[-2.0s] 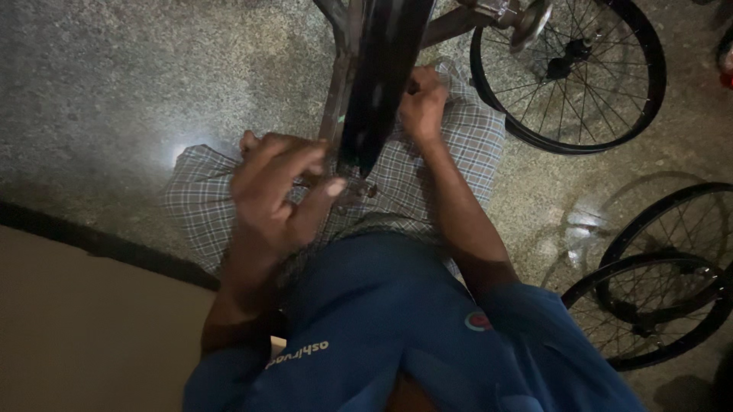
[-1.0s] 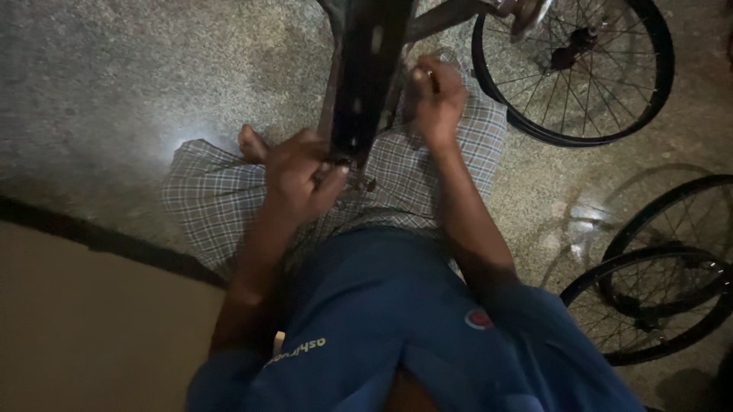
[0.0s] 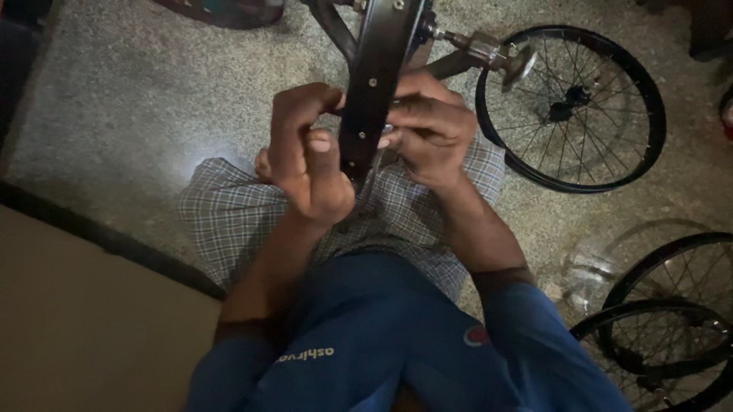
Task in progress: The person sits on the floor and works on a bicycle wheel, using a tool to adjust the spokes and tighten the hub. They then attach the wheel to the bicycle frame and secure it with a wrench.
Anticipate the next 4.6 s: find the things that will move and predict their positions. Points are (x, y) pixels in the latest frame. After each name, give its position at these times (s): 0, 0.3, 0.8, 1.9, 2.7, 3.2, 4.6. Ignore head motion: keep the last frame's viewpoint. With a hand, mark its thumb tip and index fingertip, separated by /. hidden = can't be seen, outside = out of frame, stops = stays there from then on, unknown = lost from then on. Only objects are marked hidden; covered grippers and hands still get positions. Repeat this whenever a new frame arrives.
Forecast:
black bicycle wheel with wide rim: (378, 74) (377, 78) (381, 66) (387, 48) (397, 39) (395, 36) (390, 43)
left hand: (320, 130)/(335, 97) (320, 135)/(330, 97) (350, 121)/(334, 85) (363, 130)/(348, 105) (361, 142)/(353, 127) (358, 139)/(353, 131) (364, 109)/(346, 66)
right hand: (385, 134)/(383, 120) (389, 113)/(371, 103) (393, 99)/(390, 91) outside (411, 47)/(411, 15) outside/(389, 6) (399, 96)/(382, 63)

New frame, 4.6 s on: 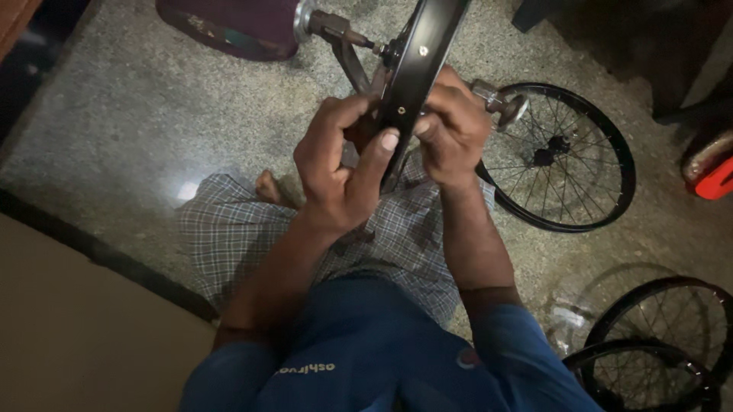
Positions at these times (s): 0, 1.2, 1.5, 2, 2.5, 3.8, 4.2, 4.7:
black bicycle wheel with wide rim: (415, 80) (384, 131) (378, 134) (380, 139) (394, 133) (388, 136) (377, 137) (377, 137)
silver ring spoke wrench: hidden hidden hidden hidden hidden (413, 174) (410, 191) (399, 193)
left hand: (389, 132)/(377, 95) (354, 198)/(351, 186) (357, 198)/(355, 191) (366, 196)/(360, 185) (356, 200)/(352, 191) (348, 122)/(350, 130) (372, 107)/(369, 102) (371, 107)/(366, 108)
right hand: (418, 125)/(404, 97) (375, 195)/(362, 164) (371, 189)/(365, 173) (370, 162)/(371, 160) (387, 180)/(382, 181) (417, 179)/(417, 159) (415, 194)/(415, 181) (404, 194)/(402, 183)

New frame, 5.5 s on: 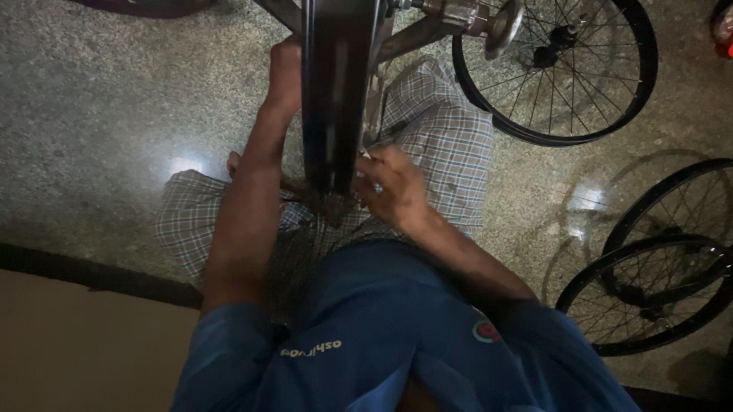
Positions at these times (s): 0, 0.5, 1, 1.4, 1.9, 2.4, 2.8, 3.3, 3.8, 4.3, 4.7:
black bicycle wheel with wide rim: (338, 86) (343, 86) (340, 87) (341, 87) (341, 92) (336, 95) (327, 101) (328, 103) (339, 108) (340, 107) (344, 98)
silver ring spoke wrench: (365, 154) hidden hidden hidden (359, 172) (357, 180) (373, 115) hidden hidden hidden hidden
left hand: (326, 47)/(329, 54) (331, 49)/(323, 51) (323, 48)/(326, 54) (327, 52)/(324, 56) (324, 48)/(323, 56) (320, 45)/(324, 52) (326, 102)/(332, 100) (333, 122)/(341, 122) (349, 138)/(348, 126) (305, 175)/(335, 161) (350, 130)/(336, 120)
right hand: (356, 171)/(354, 160) (347, 176)/(348, 155) (345, 174)/(347, 157) (349, 170)/(350, 158) (342, 191)/(348, 178) (336, 218)/(345, 196) (379, 117)/(379, 102) (344, 122)/(342, 111) (362, 158)/(363, 151) (341, 197)/(347, 189) (354, 150)/(352, 138)

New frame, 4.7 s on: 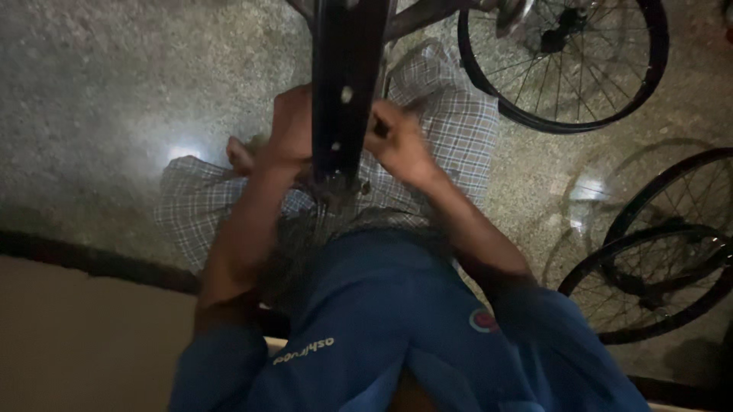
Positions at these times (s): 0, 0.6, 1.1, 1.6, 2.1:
black bicycle wheel with wide rim: (346, 80) (330, 82) (328, 88) stops
left hand: (352, 113)/(337, 103) (344, 98)/(329, 62) (340, 91)/(345, 84) (339, 95)/(345, 87) (337, 100)/(340, 99)
right hand: (356, 133)/(355, 121) (389, 106)/(387, 68) (363, 94)/(357, 87) (356, 105)/(351, 95) (361, 97)/(356, 95)

